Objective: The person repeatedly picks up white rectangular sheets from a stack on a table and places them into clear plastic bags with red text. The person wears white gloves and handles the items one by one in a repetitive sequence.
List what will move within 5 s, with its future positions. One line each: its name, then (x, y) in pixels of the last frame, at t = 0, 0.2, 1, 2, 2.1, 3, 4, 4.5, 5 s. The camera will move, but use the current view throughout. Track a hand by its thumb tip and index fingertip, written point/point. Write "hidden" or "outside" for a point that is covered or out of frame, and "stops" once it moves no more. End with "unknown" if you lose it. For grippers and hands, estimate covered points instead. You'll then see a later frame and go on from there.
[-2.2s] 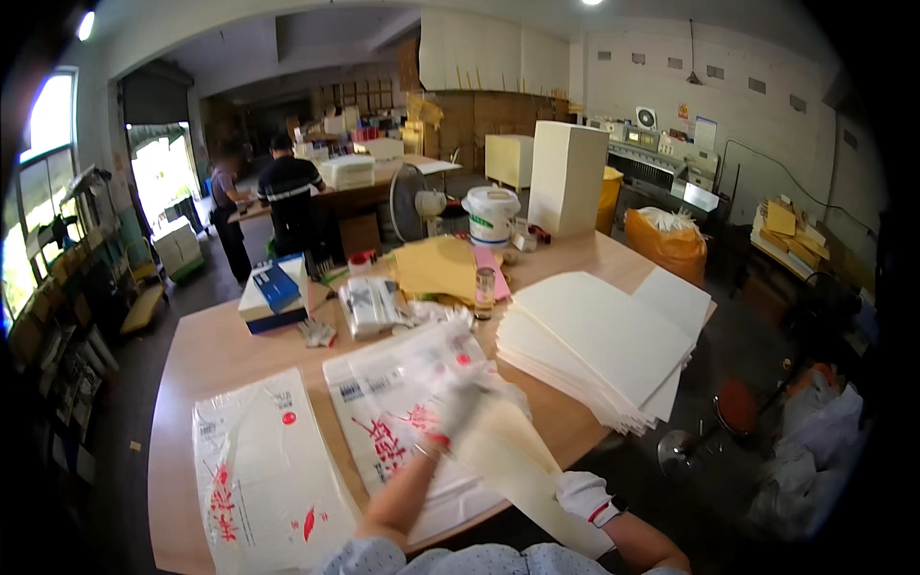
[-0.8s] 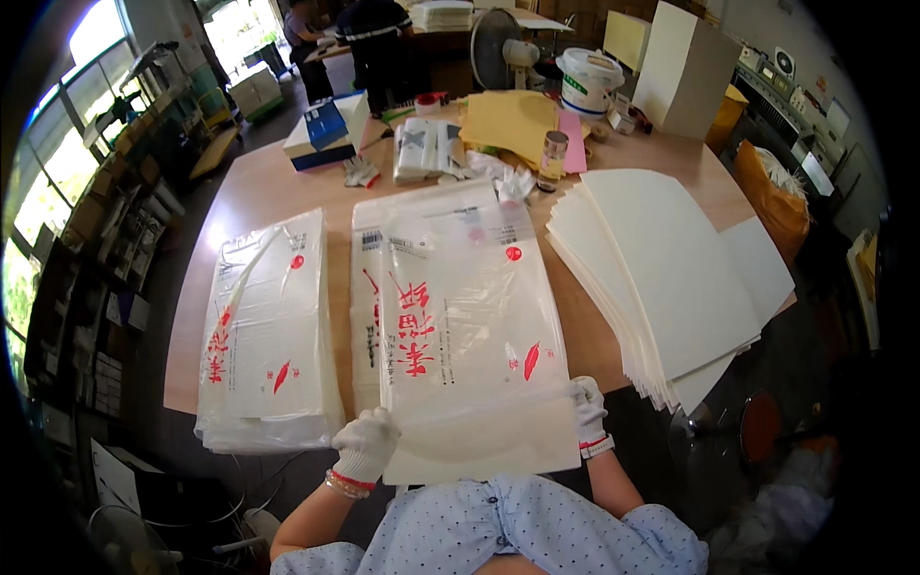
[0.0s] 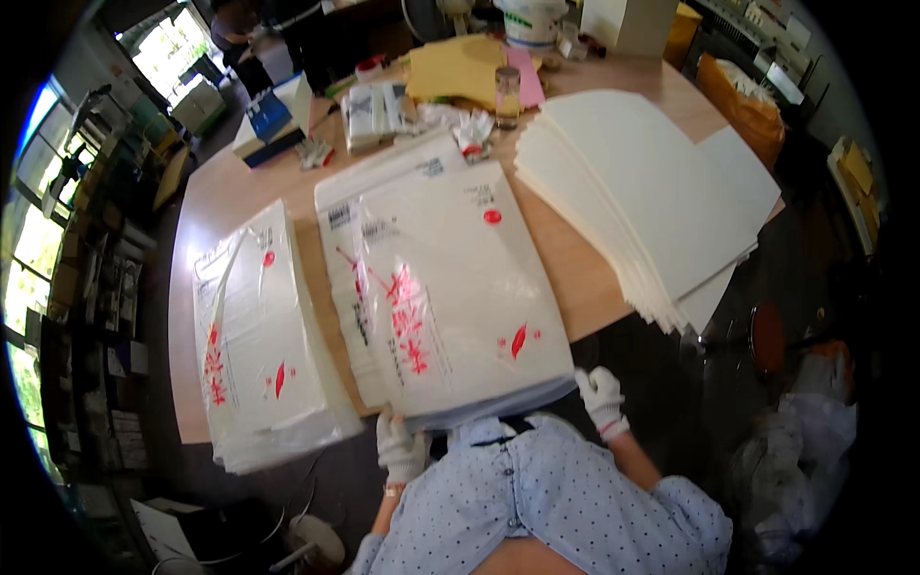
white paper sheets: (457, 287) (458, 292) (254, 332) (249, 327) stops
clear plastic bag with red text: (457, 295) (458, 302) (251, 341) (246, 332) stops
white paper sheets: (654, 187) (654, 187) (654, 187) (654, 187) (654, 187) (654, 187) (662, 186) (620, 272) (599, 294)
clear plastic bag with red text: hidden hidden (412, 273) (422, 265) (427, 263) (414, 267) (449, 260) (414, 259) (414, 259)
left hand: (418, 432)/(401, 416) (403, 434)/(392, 430) (217, 440)/(214, 436) (427, 319)/(430, 326) (428, 323)/(431, 325) (392, 264)/(402, 278) (484, 310)/(486, 289) (546, 312)/(554, 308) (485, 309)/(477, 266)
right hand: (581, 376)/(594, 390) (581, 420)/(594, 420) (335, 423)/(338, 424) (445, 308)/(440, 312) (455, 321)/(449, 324) (493, 319)/(495, 316) (677, 271)/(683, 248) (652, 357)/(653, 342) (590, 357)/(597, 346)

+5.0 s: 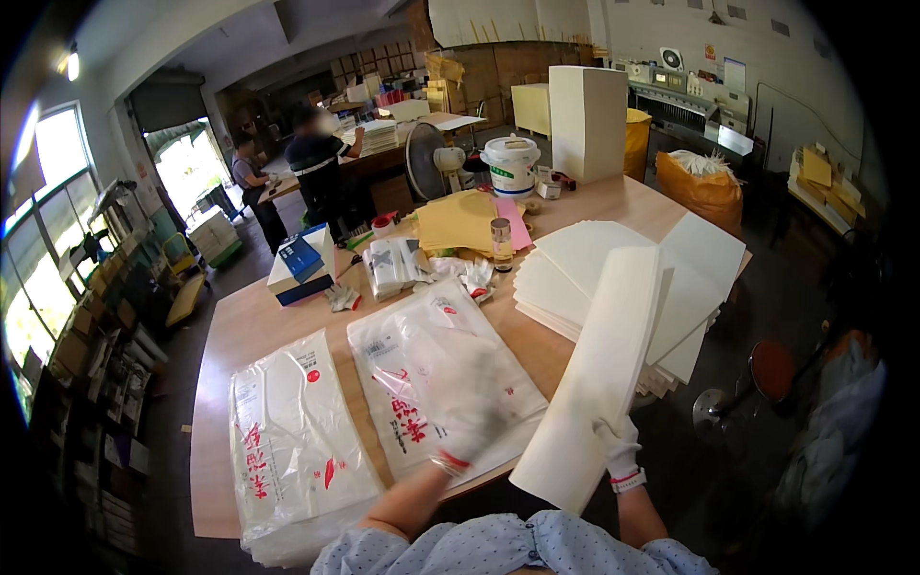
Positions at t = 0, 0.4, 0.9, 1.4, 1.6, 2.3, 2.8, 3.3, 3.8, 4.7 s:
white paper sheets: (597, 381) (507, 370) (496, 402) (483, 415) (476, 421) (461, 401) (281, 423) (297, 433) stops
clear plastic bag with red text: (443, 381) (434, 384) (441, 341) (466, 359) (470, 405) (462, 408) (283, 433) (297, 439) stops
left hand: (507, 397)/(498, 363) (424, 322)/(433, 315) (513, 397)/(507, 368) (409, 420)/(390, 416) (427, 498)/(410, 492) (425, 510)/(425, 510) (232, 536)/(231, 529) (455, 458)/(453, 452) (464, 423)/(459, 433) (416, 360)/(402, 333)
right hand: (597, 425)/(601, 417) (573, 458)/(580, 458) (529, 380)/(544, 362) (553, 389)/(553, 362) (574, 433)/(579, 398) (588, 448)/(582, 448) (391, 502)/(391, 508) (485, 497)/(485, 497) (477, 442)/(470, 450) (613, 380)/(618, 352)

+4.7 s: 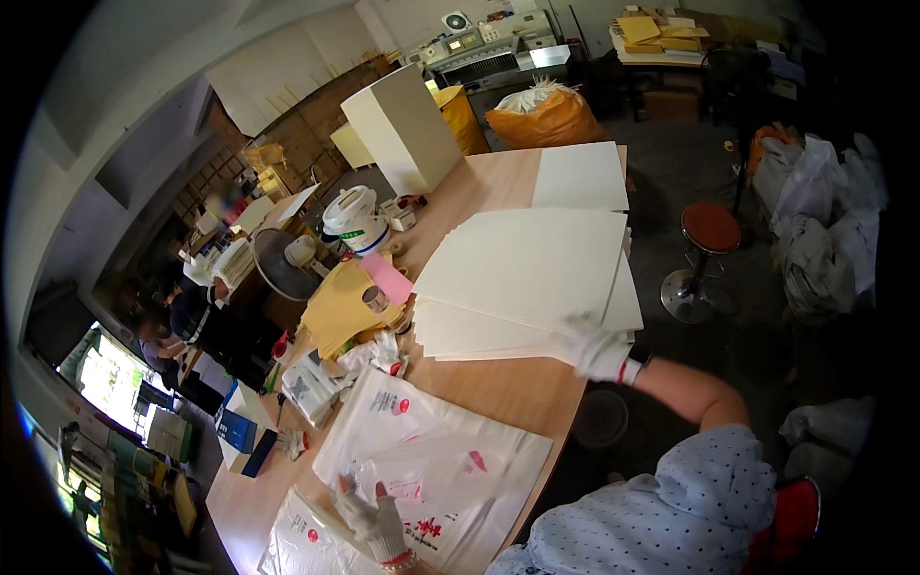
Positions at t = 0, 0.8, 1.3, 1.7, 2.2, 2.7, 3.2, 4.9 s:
white paper sheets: (525, 270) (564, 382) (556, 364) (517, 447) (489, 454) (470, 484) (455, 479) outside
clear plastic bag with red text: (424, 474) (418, 475) (418, 475) (401, 468) (410, 421) (449, 473) (460, 483) outside
left hand: (372, 486)/(342, 473) (526, 468)/(518, 440) (390, 467)/(352, 456) (449, 444)/(443, 426) (437, 476)/(426, 468) (475, 570)/outside outside (474, 503)/(473, 503)
right hand: (568, 374)/(555, 347) (632, 365)/(625, 366) (605, 442)/(598, 428) (546, 448)/(542, 442) (486, 381)/(488, 368) (568, 435)/(556, 412) (603, 459)/(610, 452) (493, 507)/(490, 509)

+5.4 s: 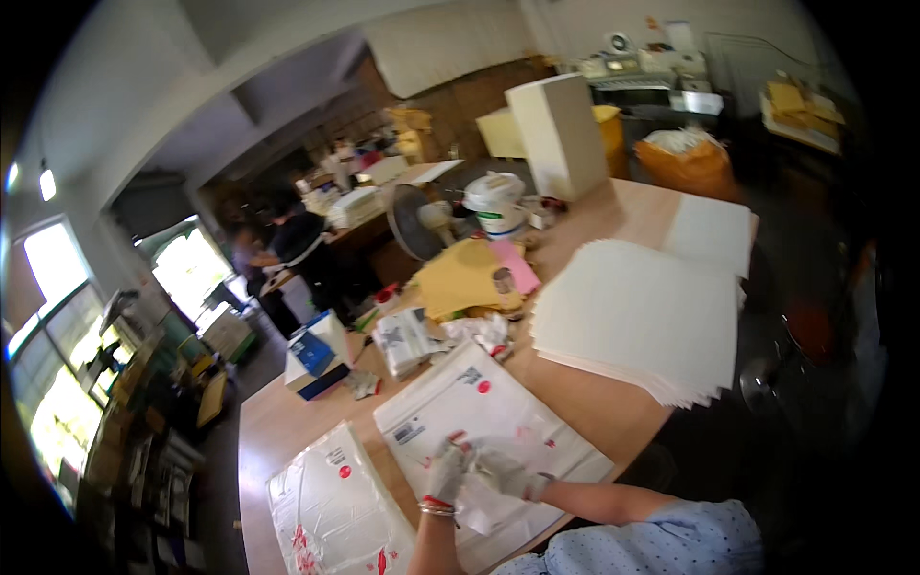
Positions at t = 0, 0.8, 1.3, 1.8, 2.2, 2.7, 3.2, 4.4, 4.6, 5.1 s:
white paper sheets: (640, 313) (662, 305) (639, 395) (610, 414) (600, 408) (540, 445) (522, 471) (342, 522) (345, 535) (345, 515)
clear plastic bag with red text: (489, 453) (504, 443) (472, 448) (472, 448) (490, 458) (491, 419) (482, 424) (343, 539) (345, 546) (337, 536)
left hand: (455, 444)/(453, 433) (568, 468)/(576, 451) (564, 461)/(571, 453) (590, 472)/(577, 445) (457, 411)/(474, 398) (594, 461)/(592, 434) (454, 512)/(447, 508) outside outside (531, 511)/(522, 508)
right hand: (484, 482)/(480, 477) (721, 372)/(718, 362) (712, 403)/(708, 399) (635, 458)/(638, 455) (678, 481)/(675, 480) (597, 455)/(599, 434) (584, 424)/(580, 400) (466, 558)/(462, 562) outside (585, 518)/(584, 522)

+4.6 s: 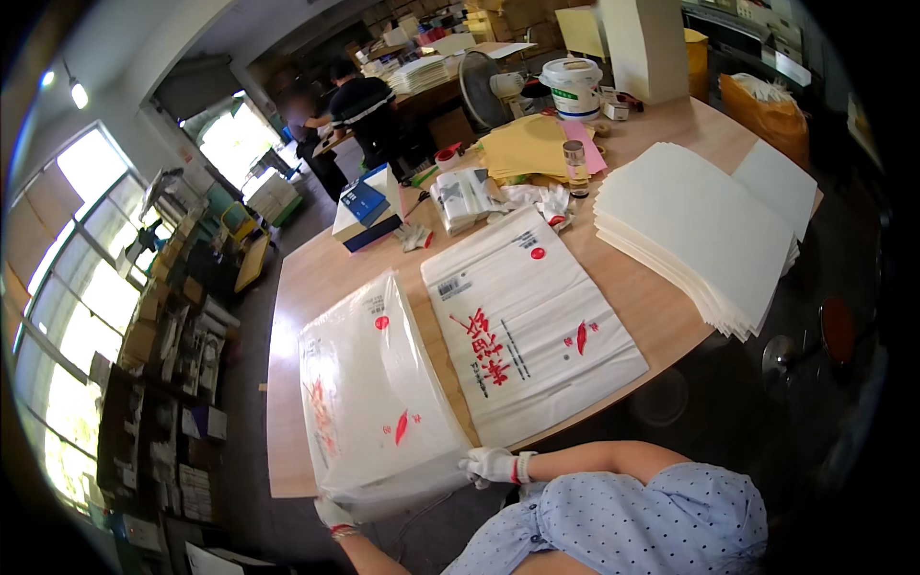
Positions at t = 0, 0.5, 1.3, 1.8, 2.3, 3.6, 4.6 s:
white paper sheets: (377, 388) (381, 365) stops
clear plastic bag with red text: (378, 395) (378, 374) stops
white paper sheets: (697, 230) (697, 230) (697, 230) (697, 230) (705, 221) (608, 359) (563, 354)
clear plastic bag with red text: (529, 323) (526, 321) (541, 312) (568, 311) (562, 314) (538, 318) (546, 320)
left hand: (316, 501)/(305, 503) (563, 393)/(554, 388) (524, 303)/(522, 290) (500, 306)/(485, 278) (683, 340)/(687, 334) (552, 274)/(558, 264) (499, 424)/(496, 423)
right hand: (461, 467)/(462, 468) (612, 416)/(608, 421) (532, 346)/(531, 337) (731, 334)/(734, 297) (740, 299)/(740, 290) (680, 404)/(679, 400) (648, 363)/(644, 331)

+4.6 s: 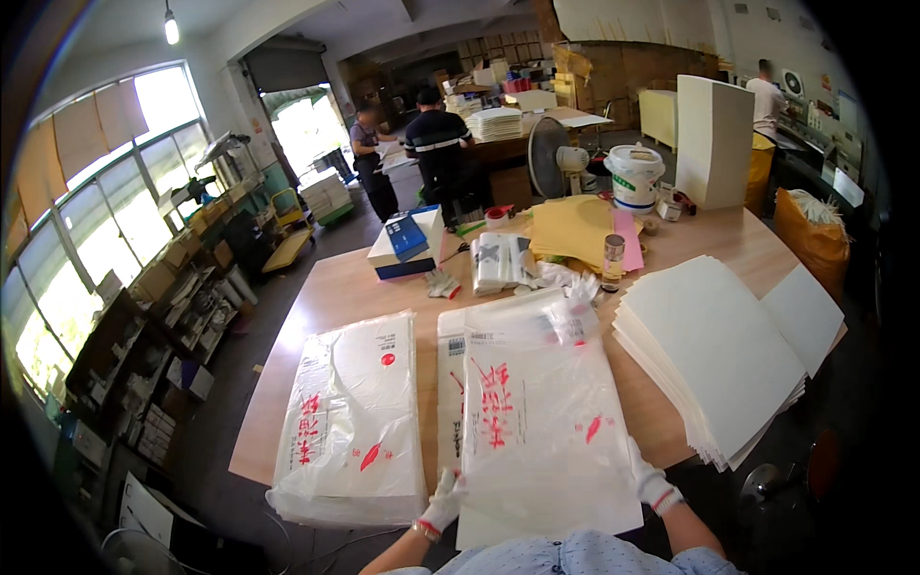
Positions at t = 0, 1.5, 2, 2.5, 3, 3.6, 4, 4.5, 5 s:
white paper sheets: (543, 438) (356, 408) stops
clear plastic bag with red text: (539, 402) (355, 414) stops
white paper sheets: (712, 348) (712, 348) (712, 348) (712, 348) (712, 348) (730, 354) (672, 444) (675, 429) (588, 463)
left hand: (462, 480)/(460, 478) (434, 535)/(436, 532) (527, 459)/(521, 462) (494, 386)/(496, 384) (488, 371)/(482, 341) (643, 455)/(654, 454) (593, 459)/(601, 451) (543, 395)/(520, 357) (582, 421)/(591, 412)
right hand: (622, 470)/(630, 439) (495, 511)/(492, 506) (561, 509)/(556, 510) (541, 446)/(547, 440) (610, 461)/(608, 448) (719, 438)/(719, 435) (720, 487)/(710, 483) (652, 500)/(660, 487) (612, 477)/(614, 468)

